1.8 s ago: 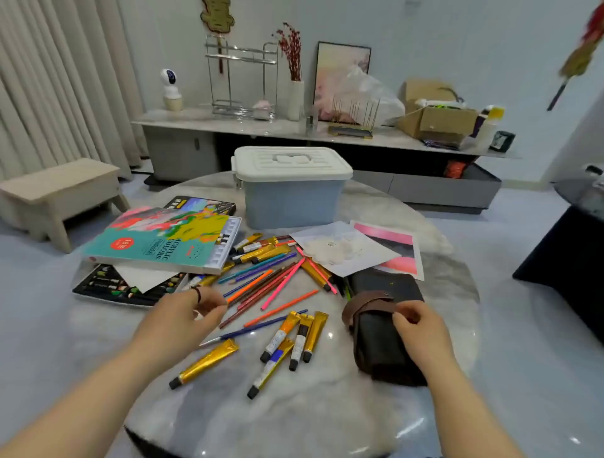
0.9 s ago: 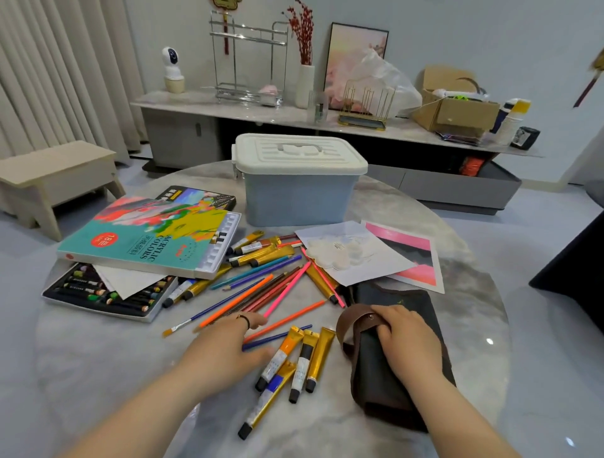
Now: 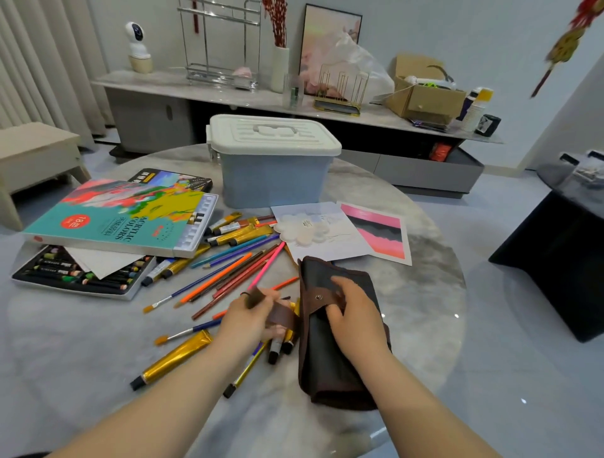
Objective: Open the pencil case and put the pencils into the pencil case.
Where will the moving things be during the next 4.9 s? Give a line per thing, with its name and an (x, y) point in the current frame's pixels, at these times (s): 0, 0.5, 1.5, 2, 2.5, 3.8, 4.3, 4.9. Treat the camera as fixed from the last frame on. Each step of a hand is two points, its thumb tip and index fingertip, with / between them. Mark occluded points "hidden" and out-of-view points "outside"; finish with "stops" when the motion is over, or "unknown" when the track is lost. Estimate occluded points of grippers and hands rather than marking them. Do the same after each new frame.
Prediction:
black and brown roll-up pencil case: (338, 332) (354, 296) (355, 327) (330, 313) (299, 316) (207, 328) (215, 330) (253, 338)
left hand: (273, 295)/(281, 292) (208, 235)/(223, 261) (284, 307)/(267, 318) (283, 289)/(237, 225) (265, 271)/(272, 257) (134, 283)/(108, 248) (93, 245)/(120, 255) (144, 307)/(137, 303)
right hand: (331, 296)/(329, 268) (379, 275)/(371, 269) (364, 316)/(395, 286) (353, 284)/(357, 263) (297, 316)/(319, 292) (186, 180)/(179, 170) (264, 323)/(267, 293) (369, 328)/(378, 307)

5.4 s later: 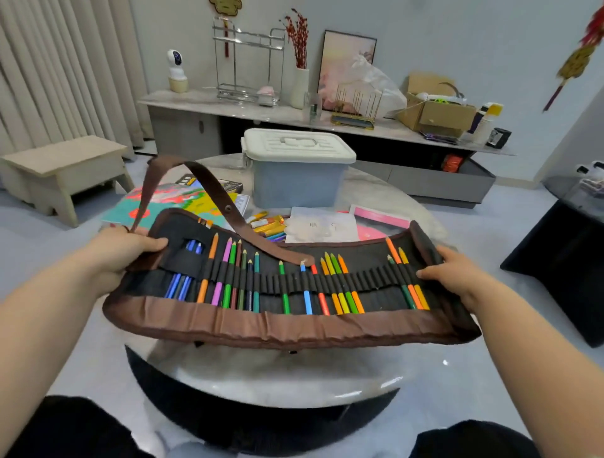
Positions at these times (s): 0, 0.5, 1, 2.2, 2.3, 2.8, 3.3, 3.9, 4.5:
black and brown roll-up pencil case: (288, 288) (295, 396) (277, 329) (281, 318) (280, 318) (265, 326) (253, 328) (261, 328) (260, 331)
white sketch paper: (323, 227) (323, 227) (323, 227) (383, 224) (380, 230) (386, 242) stops
pink pencil: (281, 260) (281, 260) (281, 260) (281, 260) (281, 260) (280, 267) (277, 231) (390, 253) (380, 282)
left hand: (168, 244)/(169, 241) (178, 335)/(174, 334) (174, 293)/(166, 291) (269, 290)/(253, 295) (268, 293)/(258, 290) (258, 296)/(267, 268) (227, 320)/(229, 300) (287, 350)/(305, 306) (323, 336)/(306, 327)
right hand: (416, 274)/(410, 255) (420, 365)/(402, 341) (382, 311)/(378, 297) (411, 247)/(396, 240) (400, 249)/(389, 243) (285, 242)/(271, 236) (276, 229)/(270, 221) (357, 265)/(353, 266) (372, 276)/(375, 292)

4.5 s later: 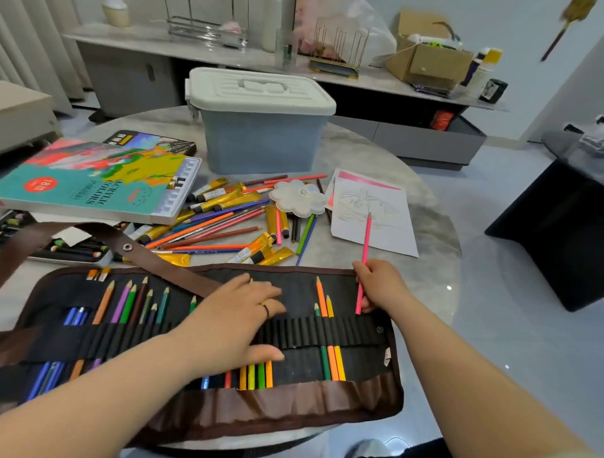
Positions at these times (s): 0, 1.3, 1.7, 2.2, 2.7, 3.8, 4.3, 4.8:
black and brown roll-up pencil case: (203, 349) (202, 351) (201, 351) (203, 351) (199, 348) (174, 344) (178, 343) (197, 347)
pink pencil: (364, 263) (362, 283) (363, 285) (358, 315) (364, 341) hidden hidden (350, 344)
brown pencil: (213, 236) (213, 236) (213, 236) (213, 236) (213, 236) (197, 240) (226, 177) (354, 252)
left hand: (288, 356)/(270, 333) (297, 382)/(305, 305) (297, 382)/(305, 305) (298, 380)/(305, 304) (298, 380)/(304, 303) (220, 290)/(233, 268) (234, 299)/(252, 271) (293, 398)/(310, 307)
right hand: (355, 260)/(358, 280) (352, 284)/(360, 306) (352, 286)/(362, 303) (345, 324)/(366, 335) (361, 322)/(375, 333) (225, 229)/(215, 223) (239, 195)/(239, 186) (347, 243)/(339, 256)

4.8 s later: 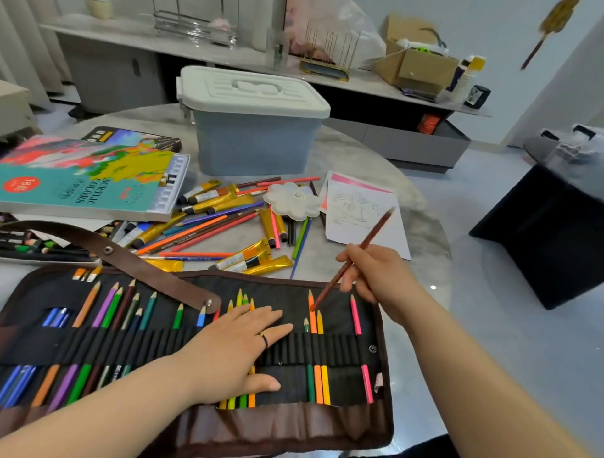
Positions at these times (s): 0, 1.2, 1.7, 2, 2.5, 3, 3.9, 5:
black and brown roll-up pencil case: (193, 357) (202, 356) (198, 354) (195, 356) (181, 358) (174, 349) (186, 356) (196, 354)
brown pencil: (353, 258) (352, 306) (354, 345) (355, 347) (350, 360) stops
orange pencil: (193, 255) (193, 255) (193, 255) (193, 255) (193, 255) (193, 253) (320, 248) (336, 292)
left hand: (295, 408)/(307, 312) (286, 381)/(306, 306) (301, 372)/(304, 307) (296, 366)/(304, 306) (268, 298)/(276, 266) (168, 270)/(181, 254) (276, 323)/(289, 292) (292, 348)/(301, 305)
right hand: (345, 248)/(337, 261) (347, 302)/(355, 312) (341, 308)/(352, 314) (341, 296)/(354, 310) (263, 232)/(264, 232) (206, 258)/(207, 241) (333, 247)/(316, 240) (332, 303)/(346, 320)

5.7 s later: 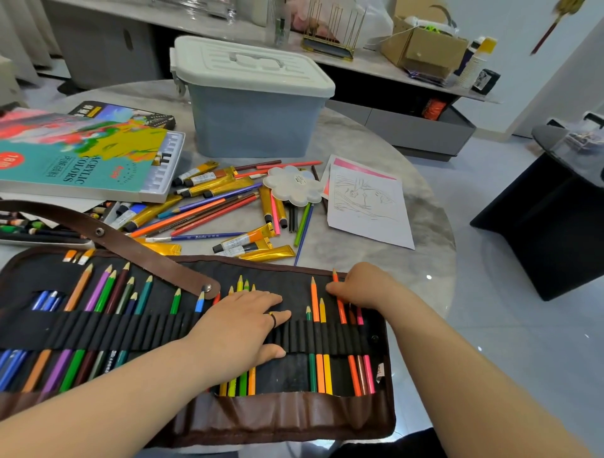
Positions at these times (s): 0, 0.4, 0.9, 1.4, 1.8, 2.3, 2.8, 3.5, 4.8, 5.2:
black and brown roll-up pencil case: (193, 342) (192, 342) (174, 340) (176, 335) (166, 339) (148, 336) (161, 334) (125, 326) (109, 324) (112, 324)
orange pencil: (346, 332) (346, 344) (332, 356) stops
blue paintbrush: (303, 236) (303, 236) (297, 229) (302, 217) (179, 218) (141, 218) (82, 181) (71, 194) (45, 212) (37, 263)
blue paintbrush: (196, 237) (196, 237) (196, 237) (196, 237) (196, 237) (174, 224) (114, 192) (91, 205) (53, 220) (42, 271)
left hand: (292, 338)/(302, 293) (294, 337)/(302, 291) (205, 255)/(212, 231) (95, 243)/(108, 229) (38, 232)/(51, 222) (23, 254)/(35, 234) (46, 265)/(39, 224) (20, 252)/(27, 253) (16, 242)/(27, 236) (19, 241)/(31, 237)
right hand: (328, 289)/(348, 300) (339, 311)/(349, 321) (292, 238)/(302, 242) (316, 239)/(319, 239) (232, 214)/(229, 212) (188, 226)/(185, 214) (128, 184)/(117, 188) (94, 196)/(90, 199) (56, 181)/(54, 194) (59, 197)/(62, 201)

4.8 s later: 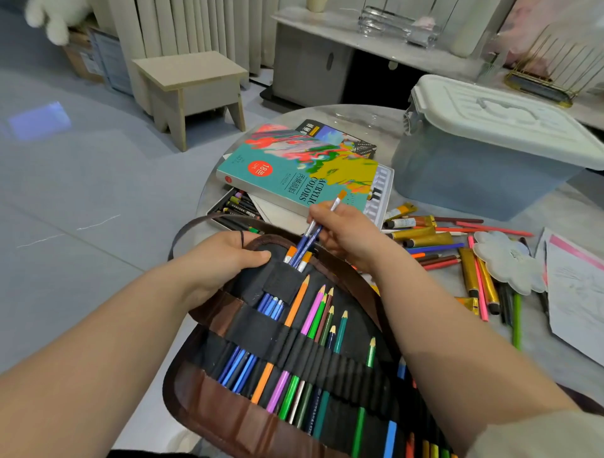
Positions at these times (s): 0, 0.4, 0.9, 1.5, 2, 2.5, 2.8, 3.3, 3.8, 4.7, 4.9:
black and brown roll-up pencil case: (326, 368) (326, 368) (331, 366) (361, 379) (346, 369) (342, 370) (354, 381) (376, 403) (387, 407) stops
blue paintbrush: (308, 241) (286, 283) (274, 304) stops
blue paintbrush: (301, 245) (279, 287) (268, 301) stops
red pencil: (441, 264) (441, 264) (441, 264) (441, 264) (441, 264) (408, 280) (437, 249) outside outside outside (603, 438)
left hand: (271, 255)/(282, 254) (272, 254)/(283, 255) (269, 252)/(279, 248) (275, 242)/(273, 224) (373, 370)/(383, 310) (375, 374)/(385, 315) (377, 366)/(384, 315) (464, 445)/(480, 380) outside/(506, 401) outside/(509, 398) outside/(510, 397)
right hand: (308, 207)/(311, 222) (305, 221)/(313, 230) (284, 242)/(298, 247) (336, 234)/(329, 225) (413, 267)/(400, 253) (402, 263)/(389, 248) (433, 242)/(413, 219) outside (563, 396)/(584, 428) (539, 427)/outside (537, 388)/(576, 423)

